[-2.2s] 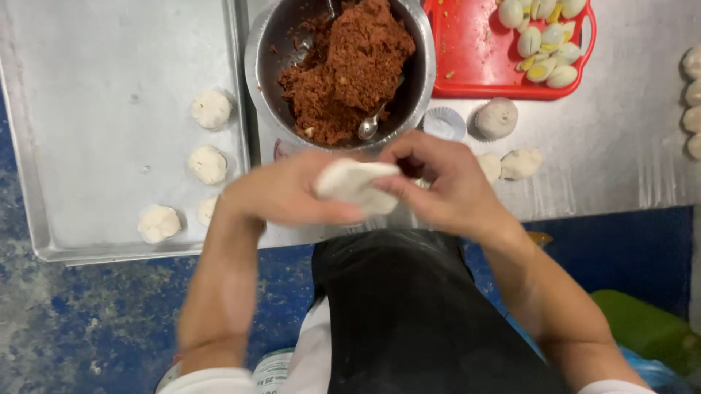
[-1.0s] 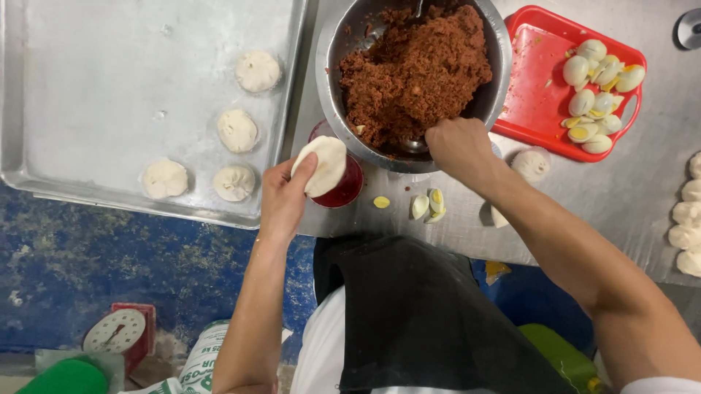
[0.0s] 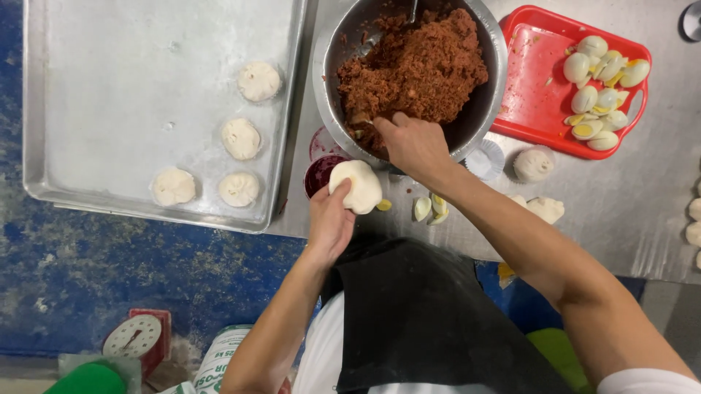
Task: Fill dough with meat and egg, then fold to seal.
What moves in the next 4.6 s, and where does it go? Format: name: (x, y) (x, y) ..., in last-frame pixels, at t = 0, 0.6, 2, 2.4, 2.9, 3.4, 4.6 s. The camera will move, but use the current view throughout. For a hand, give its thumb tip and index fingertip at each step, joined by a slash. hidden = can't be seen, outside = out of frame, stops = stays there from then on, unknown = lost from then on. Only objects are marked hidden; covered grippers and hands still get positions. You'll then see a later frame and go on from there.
white dough bun: (356, 186) (369, 182) (367, 168) (371, 136) (336, 169) (396, 141) (394, 154)
metal spoon: (367, 123) (411, 145) (420, 149) (410, 146) (399, 150) (418, 148) (466, 141)
left hand: (347, 179)/(356, 171) (359, 174)/(370, 167) (364, 161)/(364, 144) (357, 127)/(369, 117) (334, 158)/(331, 144) (387, 129)/(397, 117) (391, 144)/(393, 127)
right hand: (387, 139)/(379, 122) (421, 142)/(413, 144) (439, 152)/(425, 154) (430, 180)/(426, 155) (412, 148)/(407, 147) (429, 185)/(426, 156) (462, 181)/(463, 155)

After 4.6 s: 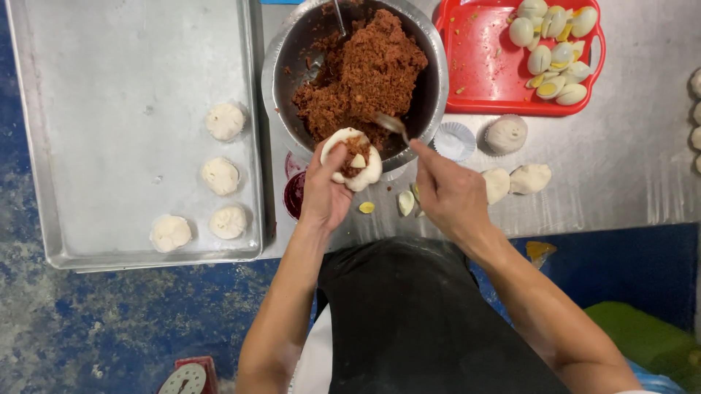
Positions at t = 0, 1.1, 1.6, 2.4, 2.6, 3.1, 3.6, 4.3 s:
white dough bun: (352, 159) (346, 166) (362, 169) (381, 172) (379, 171) (391, 182) (401, 181) (403, 169)
metal spoon: (399, 130) (420, 98) (422, 107) stops
boiled egg wedge: (420, 190) (420, 190) (422, 185) (444, 176) (445, 179) (422, 191) (410, 184) (404, 177)
left hand: (345, 151)/(345, 134) (334, 156)/(343, 142) (344, 158)/(354, 144) (371, 162)/(380, 147) (379, 172)/(379, 148) (397, 174)/(394, 164) (410, 187)/(402, 160) (404, 181)/(396, 144)
right hand: (417, 168)/(410, 143) (427, 132)/(439, 94) (419, 189)/(426, 176) (440, 182)/(441, 173) (443, 184)/(443, 178) (421, 196)/(426, 185) (421, 197)/(420, 179) (434, 193)/(440, 176)

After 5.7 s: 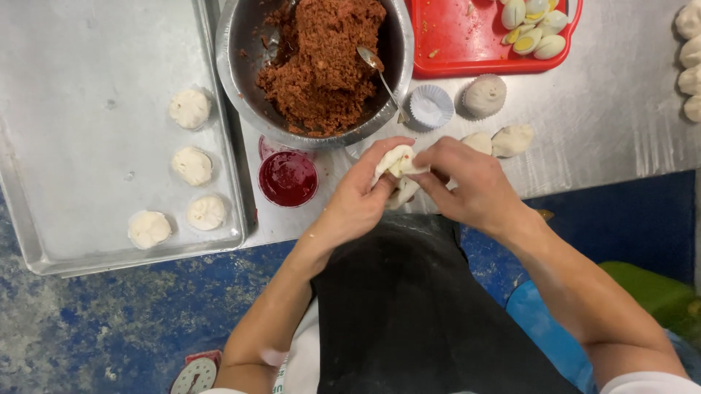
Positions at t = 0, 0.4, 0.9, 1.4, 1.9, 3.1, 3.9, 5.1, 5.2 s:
white dough bun: (398, 170) (398, 180) (388, 160) (391, 161) (391, 149) (372, 147) (385, 164) (436, 131) (463, 123)
white paper liner: (430, 106) (430, 106) (430, 106) (430, 106) (430, 106) (430, 106) (430, 106) (426, 134) (456, 130)
left hand: (392, 174)/(409, 143) (397, 185)/(412, 152) (379, 181)/(350, 107) (376, 169)/(387, 132) (367, 158)/(376, 126) (322, 129)/(365, 118) (359, 149)/(394, 138) (409, 128)/(421, 127) (406, 120)/(406, 115)
right hand: (417, 179)/(418, 157) (409, 198)/(406, 179) (404, 180)/(402, 161) (390, 183)/(395, 161) (390, 170)/(394, 144) (397, 153)/(404, 132) (402, 171)/(405, 160) (440, 138)/(439, 118) (463, 132)/(478, 102)

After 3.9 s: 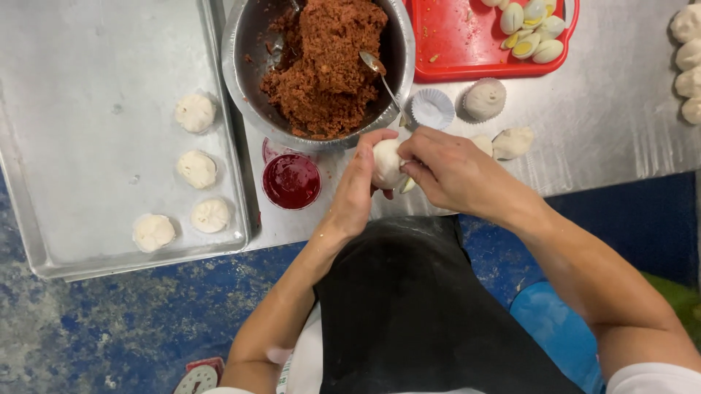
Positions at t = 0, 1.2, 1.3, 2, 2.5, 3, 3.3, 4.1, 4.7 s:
white dough bun: (387, 163) (436, 132) (464, 123) (545, 100) stops
metal spoon: (384, 82) (384, 82) (384, 82) (384, 82) (384, 82) (384, 82) (384, 82) (338, 87) (365, 102)
white paper liner: (432, 109) (427, 135) (457, 131) (543, 112) stops
white dough bun: (513, 142) (513, 142) (513, 142) (513, 153) (372, 162) (329, 158) (324, 177) (319, 183) (319, 175)
left hand: (361, 148)/(396, 137) (410, 129)/(422, 129) (407, 121)/(407, 117) (426, 130)/(440, 124) (344, 89)/(400, 43) (239, 86)/(301, 27) (303, 197)/(309, 109) (309, 174)/(317, 166) (311, 167)/(320, 160)
right hand: (404, 170)/(406, 158) (440, 139)/(440, 119) (464, 132)/(478, 103) (518, 152)/(522, 146) (358, 122)/(389, 43) (357, 133)/(364, 101) (351, 168)/(348, 153) (361, 104)/(353, 85) (389, 124)/(377, 102)

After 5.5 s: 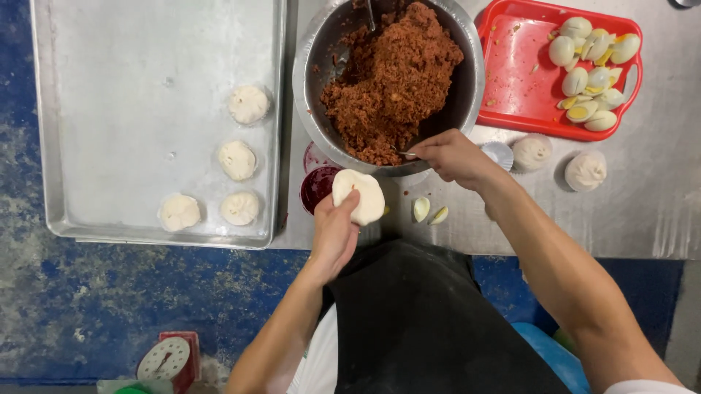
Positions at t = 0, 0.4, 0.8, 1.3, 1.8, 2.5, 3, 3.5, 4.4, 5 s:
metal spoon: (403, 153) (402, 131) (403, 123) (407, 143) (417, 142) (431, 149) (442, 154) stops
boiled egg wedge: (439, 214) (439, 214) (439, 214) (439, 214) (439, 214) (439, 214) (442, 207) (453, 201) (459, 217) (454, 192)
white dough bun: (359, 196) (380, 151) (332, 130) (347, 167) (381, 146) (379, 159) (380, 173) (425, 194) (440, 206) (435, 185)
left hand: (354, 188)/(362, 179) (356, 137)/(374, 129) (321, 124)/(327, 109) (343, 156)/(345, 143) (387, 139)/(385, 123) (375, 146)/(380, 135) (366, 160)/(381, 149) (423, 189)/(431, 175) (446, 216)/(447, 180) (445, 196)/(443, 160)
right hand: (414, 151)/(409, 154) (421, 150)/(413, 142) (419, 153)/(412, 132) (425, 156)/(415, 153) (431, 184)/(428, 158) (455, 163)/(462, 139) (430, 208)/(445, 208) (454, 215)/(459, 191) (465, 204)/(470, 192) (465, 213)/(477, 195)

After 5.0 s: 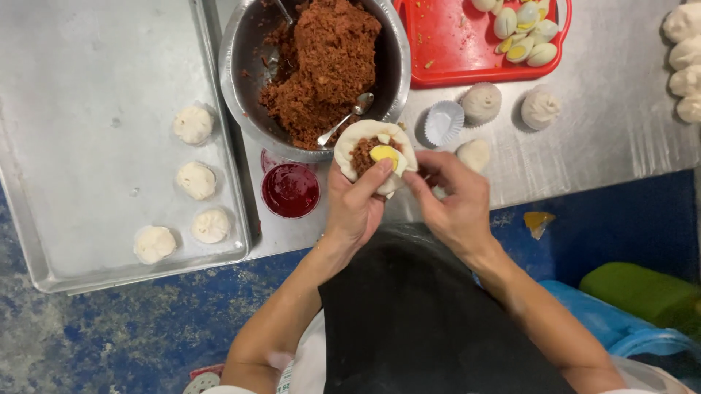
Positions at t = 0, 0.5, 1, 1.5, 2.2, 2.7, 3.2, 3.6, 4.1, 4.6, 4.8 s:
boiled egg wedge: (388, 158) (400, 174) (409, 190) hidden hidden hidden hidden hidden hidden hidden hidden
white dough bun: (375, 156) (390, 171) (400, 182) (401, 181) (394, 155) (389, 162) (385, 174) (387, 177) (377, 156) (379, 159) (384, 164)
left hand: (385, 165)/(377, 131) (401, 180)/(396, 144) (405, 182)/(415, 149) (390, 188)/(417, 158) (380, 164)/(386, 133) (361, 170)/(379, 137) (353, 181)/(387, 149) (353, 167)/(400, 141) (318, 144)/(376, 129) (339, 151)/(385, 130) (345, 155)/(388, 135)
right hand: (410, 177)/(416, 156) (424, 179)/(429, 154) (421, 185)/(424, 165) (404, 197)/(402, 168) (399, 175)/(406, 155) (403, 175)/(408, 155) (407, 186)/(407, 157) (404, 192)/(404, 168) (399, 161)/(405, 141) (401, 159)/(403, 148) (403, 168)/(405, 156)

